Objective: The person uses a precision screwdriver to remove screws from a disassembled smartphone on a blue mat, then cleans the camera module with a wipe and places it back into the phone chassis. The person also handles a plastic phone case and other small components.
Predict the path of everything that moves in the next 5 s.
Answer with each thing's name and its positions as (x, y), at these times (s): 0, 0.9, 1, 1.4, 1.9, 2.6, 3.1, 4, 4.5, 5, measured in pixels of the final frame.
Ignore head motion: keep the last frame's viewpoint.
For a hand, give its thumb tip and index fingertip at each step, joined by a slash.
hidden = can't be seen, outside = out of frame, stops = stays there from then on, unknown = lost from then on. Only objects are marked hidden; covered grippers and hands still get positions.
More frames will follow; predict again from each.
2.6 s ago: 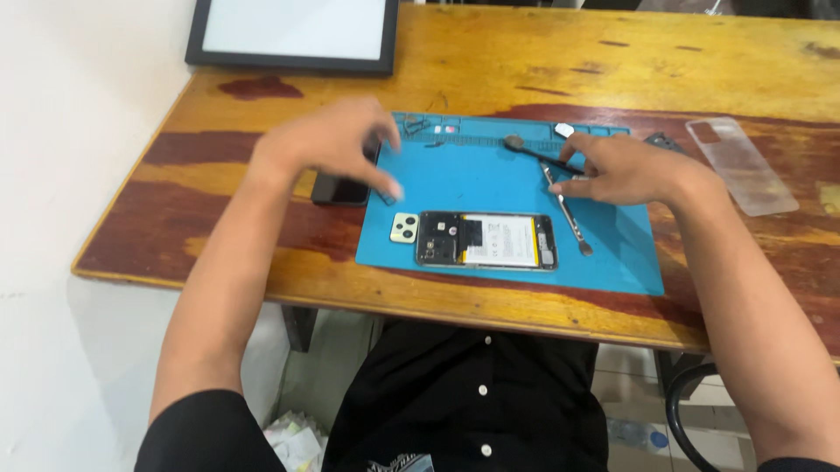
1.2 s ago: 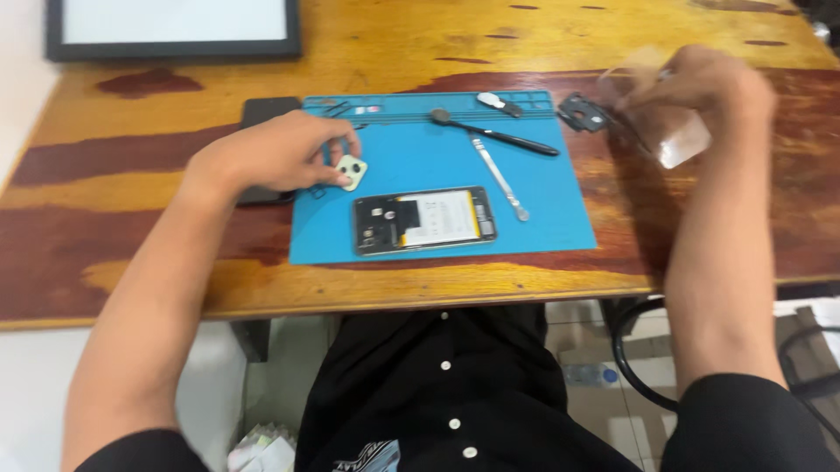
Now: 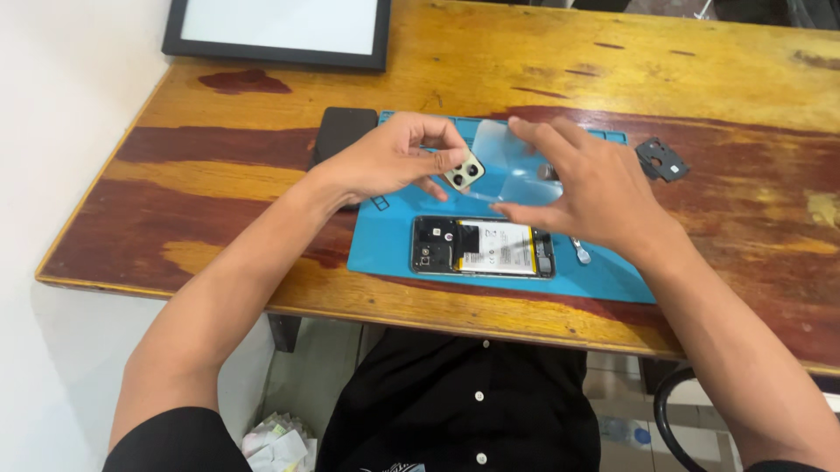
pale square camera lens cover: (463, 170) (478, 167) (479, 168) (477, 167) (477, 164) (477, 159) (478, 170) (474, 156) stops
silver precision screwdriver: (551, 172) (538, 169) (537, 169) (535, 174) (532, 177) (534, 179) stops
left hand: (465, 157)/(470, 165) (462, 164)/(482, 149) (466, 171)/(484, 147) (470, 176)/(480, 145) (468, 169)/(478, 141) (468, 155)/(477, 138) (474, 163)/(479, 152) (460, 131)/(479, 136) (468, 144)/(481, 143) (462, 129)/(480, 141)
right hand: (502, 215)/(514, 128) (495, 197)/(505, 114) (493, 197)/(507, 114) (491, 194)/(512, 113) (486, 198)/(511, 114) stops

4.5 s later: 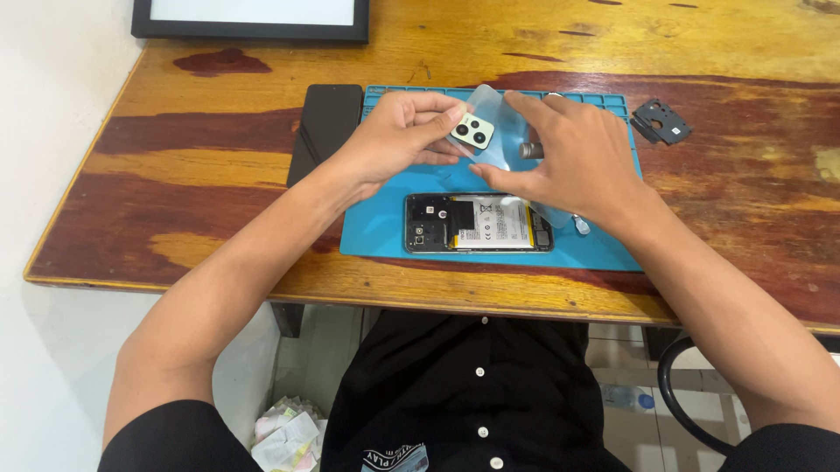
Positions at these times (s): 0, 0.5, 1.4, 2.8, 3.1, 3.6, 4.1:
pale square camera lens cover: (472, 131) (471, 130) (470, 135) (465, 125) (475, 128) (453, 166) (426, 230)
clear plastic phone back cover: (514, 152) (515, 149) (511, 141) (514, 119) (525, 117) (496, 132) (457, 213)
silver precision screwdriver: (532, 151) (532, 152) (532, 152) (529, 158) (529, 160) (508, 186) (473, 230)
left hand: (461, 112)/(475, 111) (453, 97)/(474, 109) (459, 116)/(473, 108) (448, 109)/(461, 87) (453, 119)/(463, 80) (432, 170)/(463, 99) (404, 225)/(455, 175)
right hand: (480, 175)/(510, 97) (477, 170)/(509, 101) (485, 173)/(508, 96) (481, 161)/(483, 116) (479, 159)/(490, 118) (470, 192)/(469, 148) (443, 256)/(442, 219)

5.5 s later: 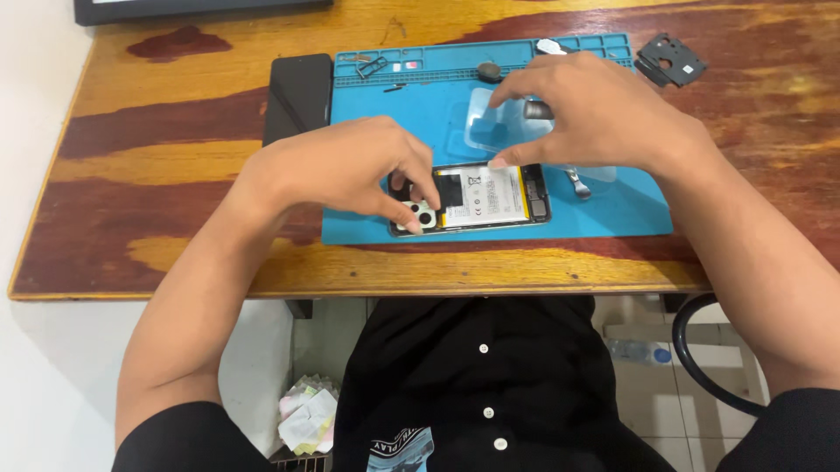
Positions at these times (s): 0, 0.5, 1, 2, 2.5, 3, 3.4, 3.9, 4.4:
clear plastic phone back cover: (532, 134) (528, 138) (519, 142) (514, 150) (540, 160) (515, 167) (459, 203) stops
silver precision screwdriver: (539, 110) (532, 113) (507, 204) (521, 144) (563, 120) (542, 138) (489, 187) (484, 179) (488, 180)
left hand: (415, 231)/(435, 209) (412, 231)/(433, 212) (383, 232)/(394, 186) (398, 242)/(429, 204) (396, 236)/(422, 203) (412, 201)/(433, 149) (405, 186)/(422, 123) (403, 191)/(418, 128) (390, 240)/(430, 159)
right hand: (502, 173)/(500, 106) (503, 180)/(497, 114) (477, 240)/(450, 221) (504, 203)/(495, 148) (545, 198)/(539, 123) (538, 214)/(518, 136) (483, 244)/(466, 168) (478, 236)/(456, 172) (477, 235)/(458, 173)

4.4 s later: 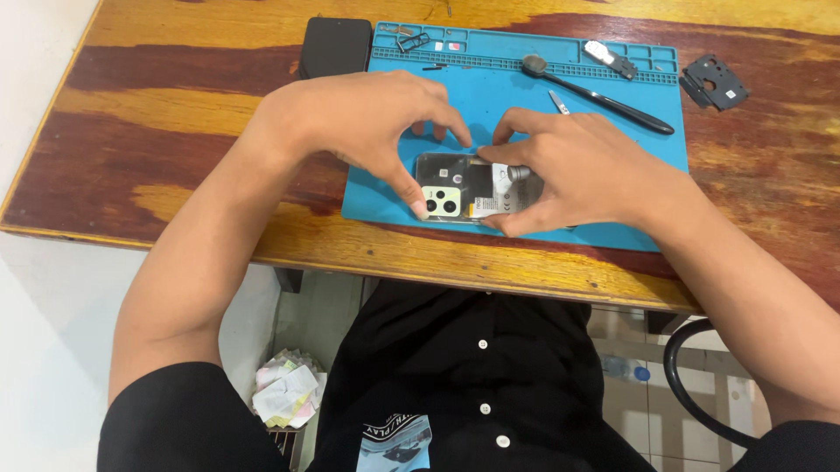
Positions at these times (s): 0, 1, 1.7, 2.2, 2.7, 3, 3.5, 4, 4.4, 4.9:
clear plastic phone back cover: (488, 189) (488, 191) (486, 192) (481, 192) (495, 189) (504, 180) (520, 186) (521, 191) (524, 192) (514, 180)
silver precision screwdriver: (520, 172) (522, 184) (512, 206) (515, 206) (592, 133) (591, 145) (572, 165) (559, 164) (568, 161) (571, 146)
left hand: (414, 219)/(464, 142) (414, 219)/(473, 157) (416, 199)/(471, 158) (415, 196)/(467, 158) (447, 217)/(484, 154) (452, 217)/(494, 152) (508, 220)/(534, 147) (512, 211)/(560, 165) (511, 212)/(557, 167) (511, 210)/(552, 187)
right hand: (502, 225)/(489, 161) (489, 224)/(498, 162) (484, 241)/(466, 201) (484, 241)/(469, 212) (551, 193)/(547, 139) (576, 222)/(580, 146) (563, 227)/(570, 160) (557, 220)/(583, 161) (564, 216)/(594, 167) (558, 222)/(590, 167)

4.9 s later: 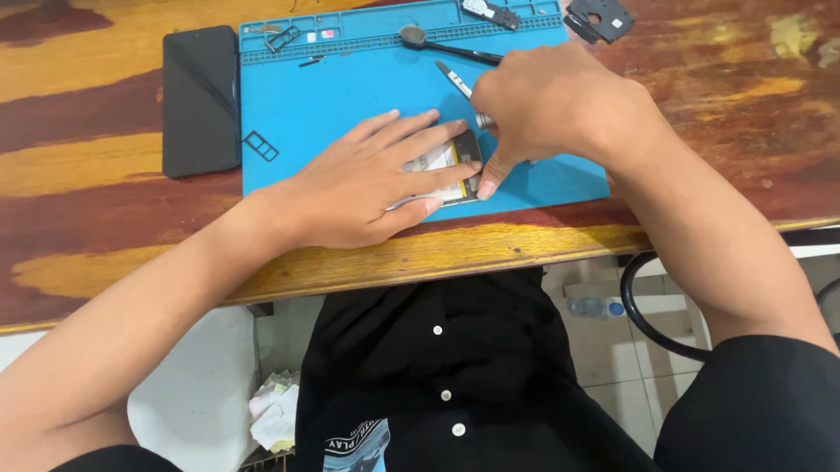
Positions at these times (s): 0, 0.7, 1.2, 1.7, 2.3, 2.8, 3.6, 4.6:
clear plastic phone back cover: (433, 170) (417, 174) (416, 180) (414, 177) (414, 184) (416, 183) (432, 174) (435, 175)
silver precision screwdriver: (486, 121) (498, 134) (497, 140) (463, 153) (455, 166) (455, 164) (482, 128) (482, 128)
left hand: (433, 205)/(473, 170) (378, 219)/(365, 141) (377, 224)/(361, 166) (381, 223)/(361, 168) (379, 223)/(336, 217) (379, 221)/(352, 175) (431, 217)/(411, 171) (451, 210)/(415, 142)
right hand: (489, 204)/(512, 138) (502, 200)/(470, 125) (505, 206)/(467, 136) (454, 223)/(432, 157) (451, 233)/(424, 162) (451, 232)/(425, 165) (491, 208)/(466, 137) (495, 214)/(477, 138)

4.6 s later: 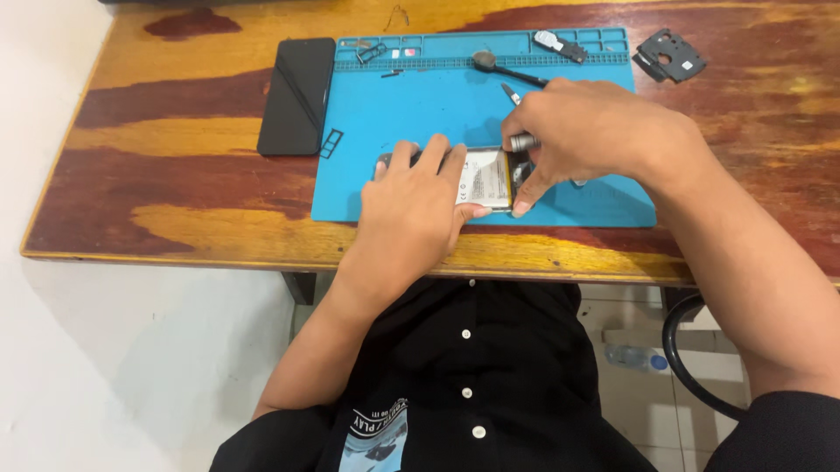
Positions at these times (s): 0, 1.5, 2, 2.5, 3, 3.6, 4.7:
clear plastic phone back cover: (475, 181) (449, 175) (454, 185) (449, 183) (468, 188) stops
silver precision screwdriver: (524, 142) (526, 158) (534, 167) (530, 162) (607, 73) (635, 66) (637, 104)
left hand: (486, 212)/(460, 146) (450, 221)/(435, 155) (391, 225)/(387, 169) (385, 195)/(366, 189) (395, 228)/(388, 173) (351, 44)/outside (358, 91)/(325, 63)
right hand: (527, 221)/(518, 151) (528, 220)/(525, 171) (539, 223)/(542, 172) (533, 220)/(532, 167) (583, 103)/(606, 76) (624, 77)/(627, 50) (586, 91)/(598, 67)

